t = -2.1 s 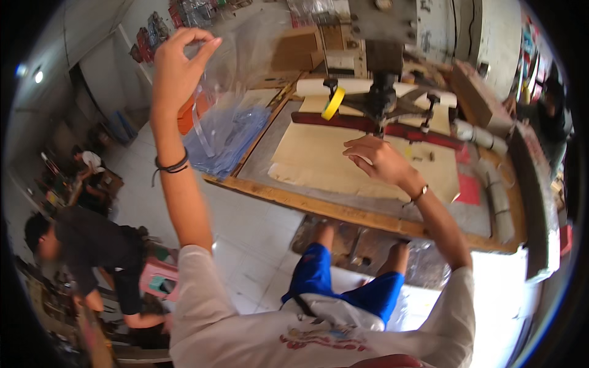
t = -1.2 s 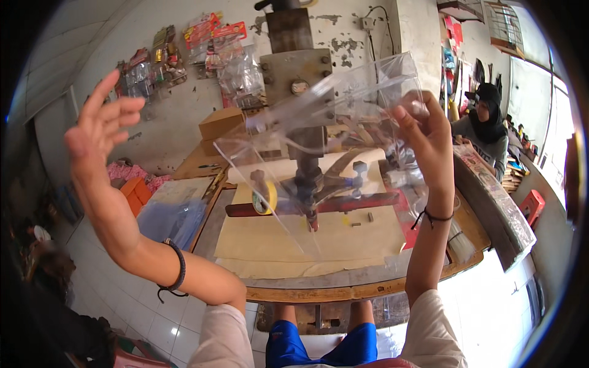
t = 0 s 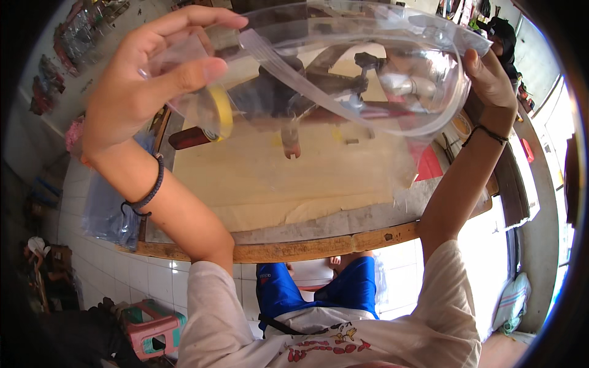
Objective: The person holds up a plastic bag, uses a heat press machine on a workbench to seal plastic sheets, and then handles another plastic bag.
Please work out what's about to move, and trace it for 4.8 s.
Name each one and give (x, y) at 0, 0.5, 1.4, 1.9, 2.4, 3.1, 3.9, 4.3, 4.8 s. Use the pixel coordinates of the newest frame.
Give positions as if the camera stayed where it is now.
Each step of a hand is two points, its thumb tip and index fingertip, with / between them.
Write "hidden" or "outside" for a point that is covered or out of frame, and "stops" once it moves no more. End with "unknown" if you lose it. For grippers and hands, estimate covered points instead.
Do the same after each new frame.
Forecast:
clear plastic bag with handles: (308, 115) (337, 154) (313, 157) (318, 154) (316, 155) (317, 150) (322, 158) (332, 158) (329, 162)
left hand: (214, 65)/(225, 21) (221, 123)/(234, 101) (265, 112)/(253, 102) (278, 70)/(266, 83) (257, 73)/(269, 60) (220, 109)/(239, 73) (203, 109)/(221, 83) (198, 107)/(215, 83) (220, 107)/(225, 97)
right hand: (470, 52)/(451, 29) (412, 96)/(408, 85) (394, 98)/(400, 88) (394, 84)/(396, 82) (393, 89)/(401, 85) (401, 82)/(404, 84) (405, 113)/(395, 89) (405, 115)/(398, 98) (398, 108)/(393, 93)

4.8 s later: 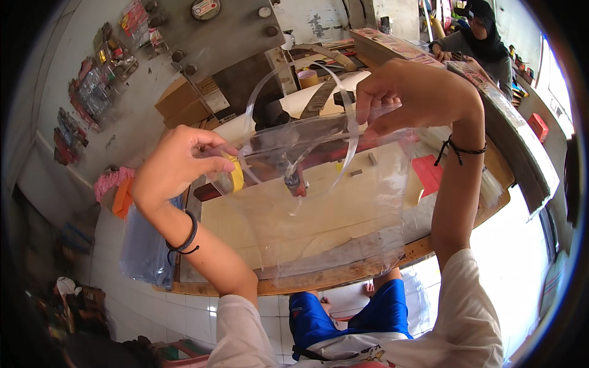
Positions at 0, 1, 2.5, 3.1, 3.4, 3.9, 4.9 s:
clear plastic bag with handles: (322, 198) (312, 194) (308, 201) (315, 194) (315, 194) (310, 196) (318, 193)
left hand: (228, 165)/(231, 156) (246, 144)/(242, 156) (245, 174)/(250, 156) (236, 143)/(245, 143) (221, 142)/(230, 146) (224, 139)/(232, 143) (229, 161)/(237, 149)
right hand: (373, 137)/(368, 123) (382, 133)/(375, 112) (346, 129)/(316, 79) (380, 115)/(376, 105) (394, 102)/(373, 92) (380, 109)/(359, 93) (343, 51)/(346, 54)

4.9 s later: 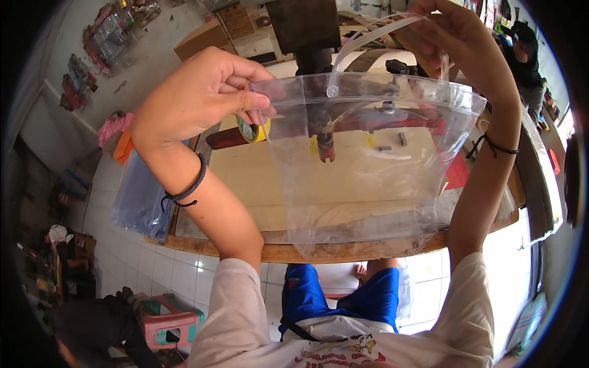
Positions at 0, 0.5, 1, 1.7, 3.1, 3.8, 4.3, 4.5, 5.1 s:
clear plastic bag with handles: (361, 158) (369, 165) (375, 181) (337, 180) (373, 184) (362, 184) (349, 179) stops
left hand: (265, 102)/(274, 92) (296, 111)/(290, 96) (349, 109)/(339, 95) (291, 98)/(291, 91) (331, 140)/(330, 114) (302, 120)/(300, 111) (304, 101)/(295, 96) (300, 102)/(292, 99) (297, 91)/(292, 90)
right hand: (415, 21)/(415, 25) (404, 37)/(394, 31) (379, 40)/(375, 37) (398, 71)/(387, 51) (403, 83)/(386, 57) (406, 68)/(384, 48) (400, 82)/(381, 57) (401, 87)/(380, 55) (405, 87)/(386, 57)

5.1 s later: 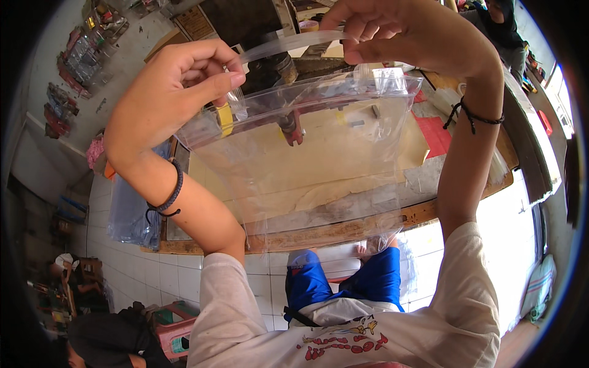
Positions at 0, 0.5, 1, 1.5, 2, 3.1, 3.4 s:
clear plastic bag with handles: (308, 158) (307, 144) (321, 141) (318, 157) (317, 153) (423, 223) (438, 298)
left hand: (240, 81)/(237, 80) (219, 49)/(220, 52) (239, 96)/(235, 73) (263, 98)/(263, 84) (281, 72)/(270, 82) (207, 78)/(223, 104) (219, 102)/(231, 110)
right hand: (348, 53)/(330, 28) (377, 66)/(360, 31) (384, 54)/(375, 44) (378, 67)/(381, 61) (372, 39)/(364, 23) (501, 291)/(506, 265) (512, 311)/(513, 308)

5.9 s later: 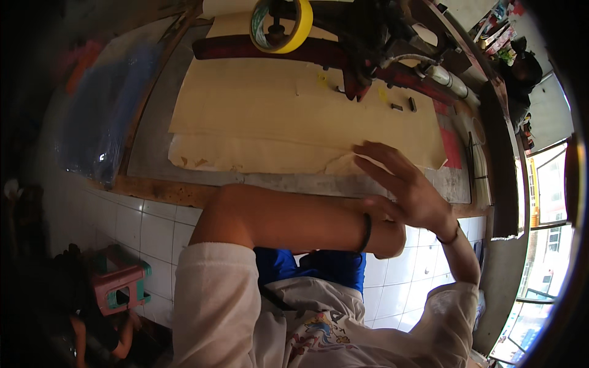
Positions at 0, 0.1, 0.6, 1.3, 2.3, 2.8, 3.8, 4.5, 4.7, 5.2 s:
left hand: (377, 241)/(383, 233) (384, 253)/(390, 246) (395, 251)/(395, 249) (391, 247)/(393, 243) (390, 244)/(389, 240) (393, 243)/(392, 241) (391, 249)/(391, 247) (386, 248)/(386, 245) (384, 247)/(386, 244) (391, 243)/(392, 238)
right hand: (366, 204)/(358, 160) (334, 163)/(325, 122) (323, 126)/(324, 91) (322, 125)/(324, 89) (321, 125)/(329, 88) (328, 110)/(337, 86) (324, 108)/(335, 85) (324, 110)/(333, 84) (325, 111)/(336, 82) (325, 110)/(335, 77)

